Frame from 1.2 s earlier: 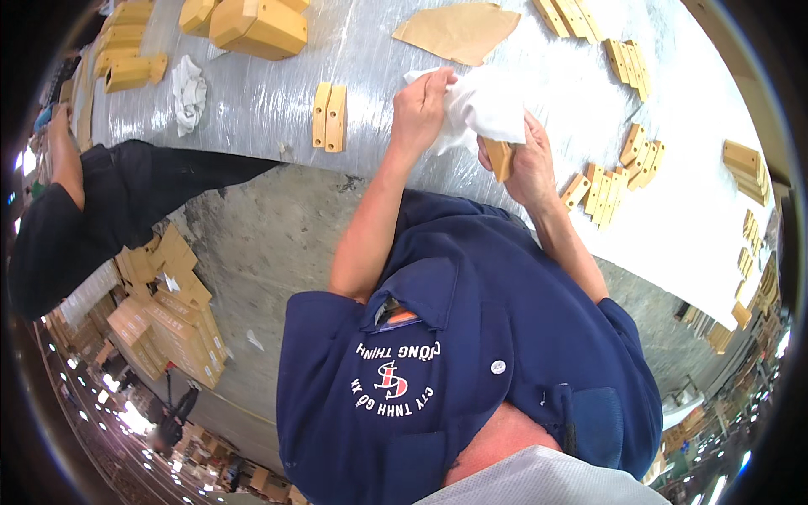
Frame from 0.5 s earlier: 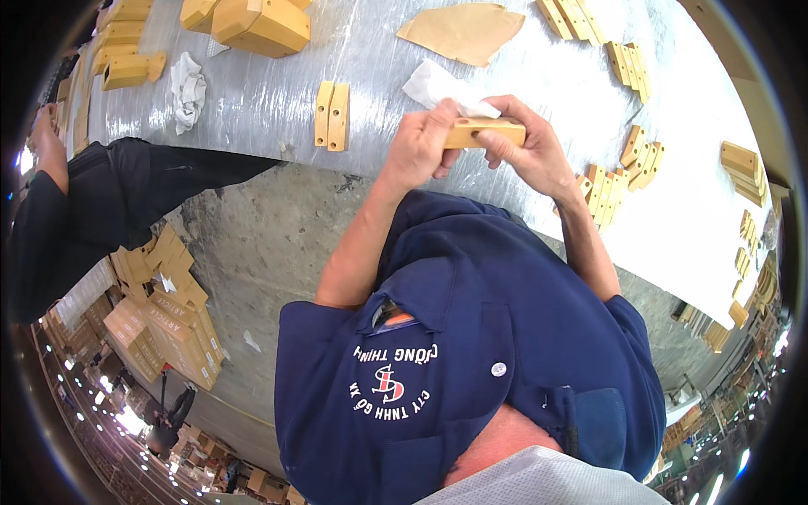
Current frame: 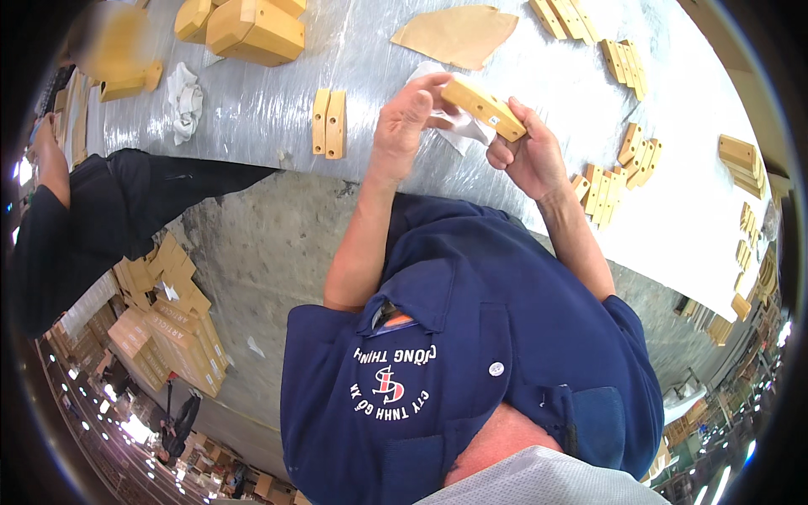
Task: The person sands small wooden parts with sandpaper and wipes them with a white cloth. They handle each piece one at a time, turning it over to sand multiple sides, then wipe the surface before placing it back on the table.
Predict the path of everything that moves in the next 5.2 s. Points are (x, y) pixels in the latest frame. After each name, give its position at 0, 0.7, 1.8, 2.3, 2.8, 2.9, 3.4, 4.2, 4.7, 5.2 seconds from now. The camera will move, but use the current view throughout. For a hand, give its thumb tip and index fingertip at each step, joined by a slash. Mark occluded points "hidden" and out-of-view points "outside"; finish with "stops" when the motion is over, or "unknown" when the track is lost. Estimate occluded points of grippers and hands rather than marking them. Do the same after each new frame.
small wooden block with drilled holes: (484, 110) hidden (503, 100) (492, 81) (506, 118) (497, 81) (506, 98) (348, 126) (330, 116) (325, 108)
white wiping cloth: (460, 126) (502, 80) (439, 142) stops
brown sandpaper sheet: (457, 35) (457, 35) (449, 31) (492, 105) (482, 92) (491, 106) (479, 54) (449, 44) stops
left hand: (436, 94)/(447, 81) (508, 111)/(512, 78) (480, 66)/(478, 41) (504, 123)/(511, 102) (500, 124)/(509, 101) (505, 129)/(515, 106) (497, 77)/(498, 59) (342, 142)/(318, 129) (337, 125)/(319, 104) (333, 120)/(314, 103)
right hand: (517, 102)/(487, 106) (515, 93)/(490, 82) (517, 110)/(499, 106) (513, 112)/(499, 110) (515, 108)/(499, 105) (515, 107)/(499, 105) (517, 105)/(504, 102) (359, 147)/(350, 111) (577, 173)/(593, 160) (563, 170)/(577, 153)

